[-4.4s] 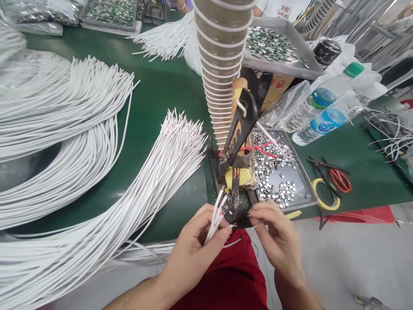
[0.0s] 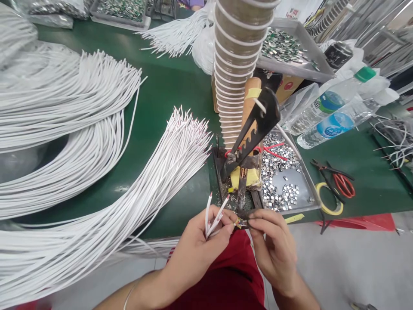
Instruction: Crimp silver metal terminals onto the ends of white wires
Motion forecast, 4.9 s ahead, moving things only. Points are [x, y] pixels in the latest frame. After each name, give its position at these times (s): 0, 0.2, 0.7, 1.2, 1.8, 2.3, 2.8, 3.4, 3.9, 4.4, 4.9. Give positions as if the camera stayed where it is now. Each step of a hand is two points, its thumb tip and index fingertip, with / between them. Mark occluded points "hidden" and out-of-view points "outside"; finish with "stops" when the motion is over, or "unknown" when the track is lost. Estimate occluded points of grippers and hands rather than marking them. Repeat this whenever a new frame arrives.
small bunch of white wires: [212, 224] [211, 220] [210, 219] [216, 227] [231, 235] [226, 231] [216, 228] [216, 222] [213, 214] [212, 218] [218, 224]
silver metal terminal: hidden hidden hidden hidden hidden hidden [269, 192] [241, 223] [243, 215] [242, 218] [245, 226]
left hand: [237, 226]/[229, 232] [237, 221]/[227, 229] [236, 220]/[228, 226] [234, 227]/[232, 235] [239, 236]/[249, 252] [235, 233]/[240, 246] [232, 229]/[228, 237] [236, 226]/[228, 235] [233, 216]/[228, 223] [234, 220]/[227, 227] [235, 228]/[229, 236]
right hand: [253, 227]/[246, 226] [253, 224]/[246, 226] [249, 223]/[243, 224] [254, 230]/[252, 227] [250, 234]/[247, 237] [273, 199]/[266, 197] [271, 194]/[270, 193] [250, 223]/[245, 224] [252, 222]/[246, 223] [247, 225]/[242, 223] [254, 228]/[250, 226]

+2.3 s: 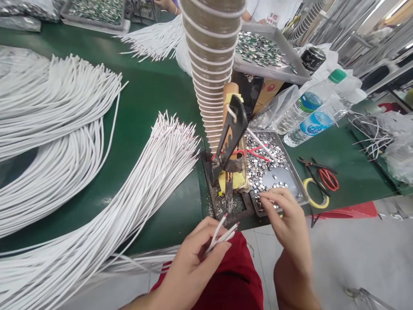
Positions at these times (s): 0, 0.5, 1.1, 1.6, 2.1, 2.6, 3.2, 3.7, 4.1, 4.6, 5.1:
small bunch of white wires: [218, 238] [207, 235] [207, 229] [204, 221] [202, 225] [209, 231] [206, 230] [225, 240] [230, 245] [230, 246] [216, 243]
silver metal terminal: hidden [260, 193] [232, 228] [234, 219] [233, 222] [237, 230] [234, 226] hidden hidden hidden hidden
left hand: [227, 239]/[233, 251] [224, 235]/[220, 243] [227, 231]/[220, 242] [223, 221]/[219, 229] [225, 226]/[218, 234] [227, 234]/[221, 242] [222, 229]/[220, 238] [227, 241]/[238, 254] [232, 244]/[241, 262] [232, 248]/[241, 265] [223, 245]/[227, 253]
right hand: [263, 200]/[256, 198] [262, 194]/[261, 194] [242, 227]/[235, 229] [243, 225]/[237, 227] [239, 228]/[232, 228] [245, 231]/[241, 229] [245, 231]/[242, 234] [240, 234]/[237, 239] [240, 245]/[232, 249] [240, 248]/[235, 250] [263, 206]/[256, 203]

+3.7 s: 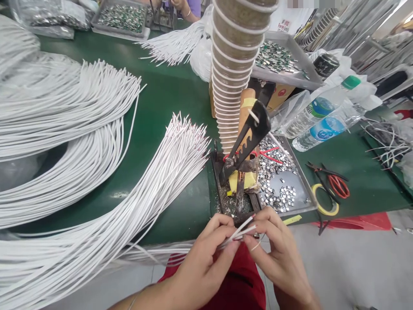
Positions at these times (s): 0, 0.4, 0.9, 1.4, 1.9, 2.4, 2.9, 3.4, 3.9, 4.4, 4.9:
small bunch of white wires: [234, 237] [239, 242] [238, 244] [224, 240] [216, 231] [217, 225] [213, 221] [212, 218] [215, 226] [231, 241] [235, 239]
silver metal terminal: hidden hidden hidden hidden [264, 191] [241, 225] [244, 223] [241, 220] [243, 225] hidden hidden
left hand: [235, 239]/[246, 252] [240, 242]/[248, 260] [240, 246]/[248, 263] [231, 242]/[235, 250] [230, 233]/[229, 245] [234, 227]/[230, 239] [234, 224]/[229, 230] [232, 222]/[228, 229] [230, 230]/[229, 237] [233, 241]/[234, 256] [233, 240]/[245, 254]
right hand: [248, 232]/[245, 237] [248, 243]/[241, 246] [248, 246]/[243, 247] [271, 207]/[264, 204] [268, 196]/[265, 198] [248, 228]/[242, 227] [253, 228]/[247, 229] [247, 227]/[243, 225] [250, 232]/[248, 233] [238, 241]/[234, 245] [256, 227]/[249, 227]

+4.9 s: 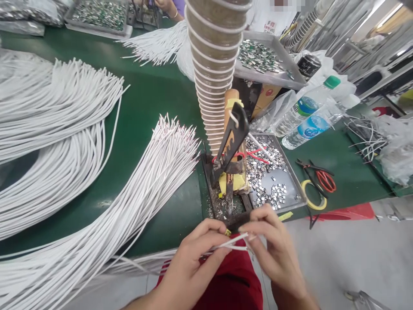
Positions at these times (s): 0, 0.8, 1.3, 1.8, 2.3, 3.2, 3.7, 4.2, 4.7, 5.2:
small bunch of white wires: [227, 244] [207, 232] [205, 228] [202, 222] [204, 227] [229, 241] [223, 239] [216, 240] [209, 236] [204, 228]
silver metal terminal: hidden [244, 219] [234, 226] [234, 221] [234, 226] hidden hidden hidden hidden hidden
silver metal terminal: hidden hidden hidden hidden hidden hidden hidden [257, 187] [234, 228] [235, 223]
left hand: [225, 244]/[238, 258] [221, 229]/[221, 242] [227, 232]/[222, 239] [227, 225]/[219, 231] [223, 231]/[220, 239] [232, 241]/[244, 254] [228, 239]/[237, 254] [226, 239]/[231, 250] [227, 232]/[222, 244] [229, 226]/[220, 234]
right hand: [248, 229]/[241, 230] [250, 218]/[246, 220] [245, 228]/[236, 229] [244, 227]/[237, 229] [242, 231]/[239, 234] [245, 233]/[241, 237] [263, 198]/[254, 196] [262, 190]/[257, 190] [239, 230]/[234, 231] [244, 229]/[239, 232]

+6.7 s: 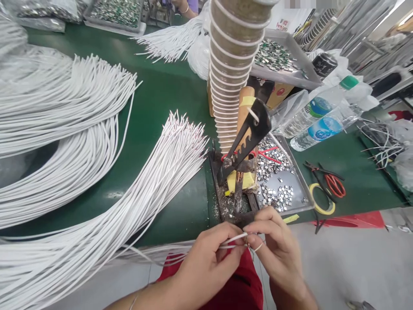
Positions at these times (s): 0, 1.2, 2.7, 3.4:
small bunch of white wires: [231, 241] [221, 235] [214, 229] [215, 227]
silver metal terminal: hidden [262, 192] [242, 221] [239, 220]
left hand: [241, 242]/[244, 255] [233, 230]/[234, 238] [234, 223]/[226, 228] [231, 225]/[227, 230]
right hand: [250, 232]/[244, 231] [265, 194]/[261, 194] [251, 228]/[246, 229] [244, 228]/[240, 228]

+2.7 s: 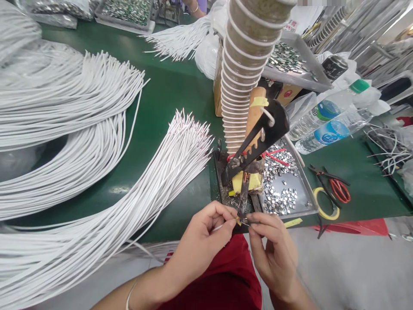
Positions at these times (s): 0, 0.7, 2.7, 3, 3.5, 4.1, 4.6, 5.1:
small bunch of white wires: [217, 228] [218, 227] [154, 255] stops
small bunch of white wires: hidden hidden [190, 207] [219, 244] [246, 267] [229, 239] [218, 230] [221, 224]
silver metal terminal: hidden hidden hidden hidden hidden hidden [263, 217] [244, 229]
left hand: [238, 223]/[230, 227] [234, 225]/[231, 230] [188, 214]/[203, 214] [221, 247]/[224, 264] [246, 265]/[244, 286] [237, 242]/[236, 256] [235, 232]/[228, 243] [238, 231]/[232, 239]
right hand: [255, 229]/[250, 230] [248, 228]/[244, 228] [281, 224]/[278, 228] [258, 243]/[254, 240] [260, 273]/[258, 274] [272, 191]/[265, 189] [267, 216]/[264, 218] [251, 230]/[246, 230]

